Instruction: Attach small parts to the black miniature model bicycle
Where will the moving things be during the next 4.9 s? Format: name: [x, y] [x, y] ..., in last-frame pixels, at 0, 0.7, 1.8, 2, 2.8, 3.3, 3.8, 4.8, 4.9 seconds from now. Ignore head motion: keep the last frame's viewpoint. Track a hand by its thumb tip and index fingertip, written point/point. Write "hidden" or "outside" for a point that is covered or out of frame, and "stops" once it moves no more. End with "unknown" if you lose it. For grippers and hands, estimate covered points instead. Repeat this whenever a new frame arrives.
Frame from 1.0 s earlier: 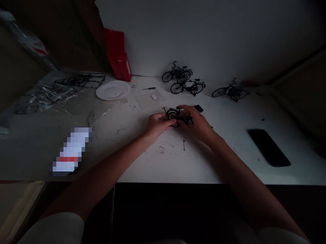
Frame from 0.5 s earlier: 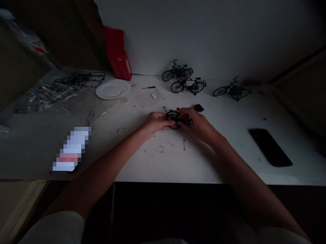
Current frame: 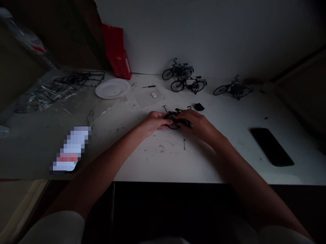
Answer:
right hand: [181, 124]/[174, 118] [180, 123]/[175, 116] [177, 122]/[179, 111] [178, 121]/[180, 112] [178, 121]/[179, 112] [178, 121]/[177, 115] [178, 122]/[180, 114] stops

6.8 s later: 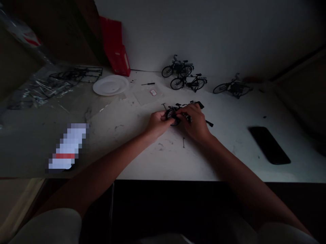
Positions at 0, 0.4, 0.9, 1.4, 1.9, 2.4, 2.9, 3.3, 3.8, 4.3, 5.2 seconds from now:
black miniature model bicycle: [179, 115] [180, 113] [183, 111] [178, 108] [169, 101] [144, 114] [144, 119] stops
thin silver metal rod: hidden hidden hidden hidden [185, 120] hidden hidden hidden hidden [183, 113] [184, 115]
left hand: [175, 120]/[177, 114] [177, 119]/[178, 113] [177, 119]/[179, 113] [171, 114]/[173, 108] [162, 105]/[161, 98] [134, 120]/[133, 114] [125, 119]/[130, 122] [127, 122]/[126, 132] [138, 128]/[139, 122] [183, 116]/[184, 109] [181, 118]/[184, 115]
right hand: [179, 113]/[176, 114] [181, 113]/[185, 106] [182, 111]/[180, 110] [191, 103]/[192, 106] [189, 120]/[185, 121] [185, 117]/[184, 118] [182, 109]/[180, 110] [178, 114]/[176, 113] [181, 108]/[179, 109] [185, 107]/[182, 110] [195, 105]/[184, 104]

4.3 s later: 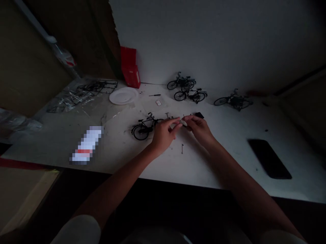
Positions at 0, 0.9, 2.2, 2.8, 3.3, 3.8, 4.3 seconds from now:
left hand: [182, 125]/[183, 119] [179, 127]/[182, 125] [180, 128]/[182, 125] [180, 128]/[180, 126] [175, 127]/[177, 125] [175, 129]/[177, 128] [180, 129]/[181, 126]
right hand: [184, 118]/[182, 120] [191, 117]/[182, 115] [184, 125]/[187, 115] [186, 122]/[187, 115] [183, 124]/[184, 124] [182, 126]/[182, 124] [185, 124]/[183, 124]

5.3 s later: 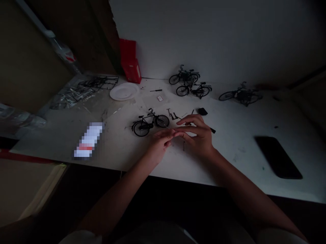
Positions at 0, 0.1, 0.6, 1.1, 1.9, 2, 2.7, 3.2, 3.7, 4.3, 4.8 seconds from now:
thin silver metal rod: [174, 131] [173, 132] [165, 128] [159, 130] [158, 124] [160, 124] [158, 123] [157, 125] stops
left hand: [177, 132]/[173, 132] [175, 133]/[172, 133] [169, 139]/[170, 130] [161, 145]/[163, 133] [143, 124]/[140, 125] [144, 125]/[140, 125] [150, 126]/[144, 123] [153, 129]/[152, 126] [152, 129]/[153, 128] [153, 133]/[152, 126] [153, 134]/[151, 126]
right hand: [175, 133]/[174, 129] [175, 133]/[172, 131] [169, 132]/[167, 131] [158, 133]/[160, 131] [155, 127]/[165, 119] [157, 126]/[167, 120] [154, 129]/[162, 120] [154, 132]/[158, 121] [153, 131]/[159, 121] [154, 133]/[160, 122] [155, 133]/[160, 119]

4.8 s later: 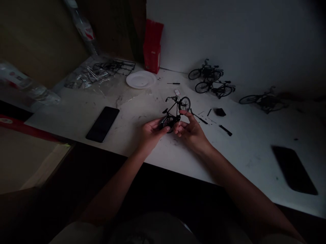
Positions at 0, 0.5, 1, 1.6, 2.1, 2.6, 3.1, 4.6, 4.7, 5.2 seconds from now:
thin silver metal rod: [179, 120] [180, 121] [178, 125] hidden hidden hidden hidden [181, 129] [180, 129] hidden
left hand: [172, 128]/[169, 118] [172, 128]/[169, 118] [176, 128]/[172, 119] [175, 127]/[172, 121] [177, 127]/[173, 122] [176, 126]/[173, 120] [179, 129]/[176, 122] [179, 130]/[173, 122] [179, 130]/[173, 123] [182, 132]/[174, 126]
right hand: [175, 127]/[180, 113] [177, 126]/[182, 111] [182, 123]/[179, 121] [178, 126]/[172, 126] [180, 125]/[178, 124] [184, 128]/[182, 129] [183, 127]/[187, 134] [183, 127]/[181, 127] [182, 129]/[181, 127] [181, 134]/[180, 133]

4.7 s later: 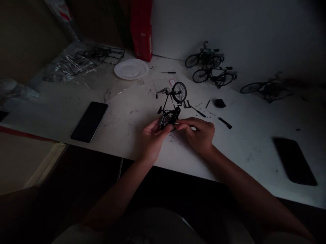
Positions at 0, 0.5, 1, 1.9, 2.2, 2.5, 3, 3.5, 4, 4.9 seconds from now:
left hand: [174, 125]/[168, 117] [177, 127]/[168, 121] [179, 128]/[175, 125] [176, 129]/[173, 124] [178, 130]/[174, 125] [176, 129]/[173, 124] [174, 126]/[171, 122] [176, 128]/[172, 125] [174, 126]/[170, 123] [176, 127]/[170, 123]
right hand: [177, 123]/[176, 122] [177, 130]/[176, 128] [174, 129]/[184, 131] [176, 128]/[186, 134] [181, 126]/[184, 131] [178, 124]/[178, 127] [178, 126]/[179, 122] [177, 126]/[183, 130] [178, 129]/[180, 122] [179, 126]/[182, 126]

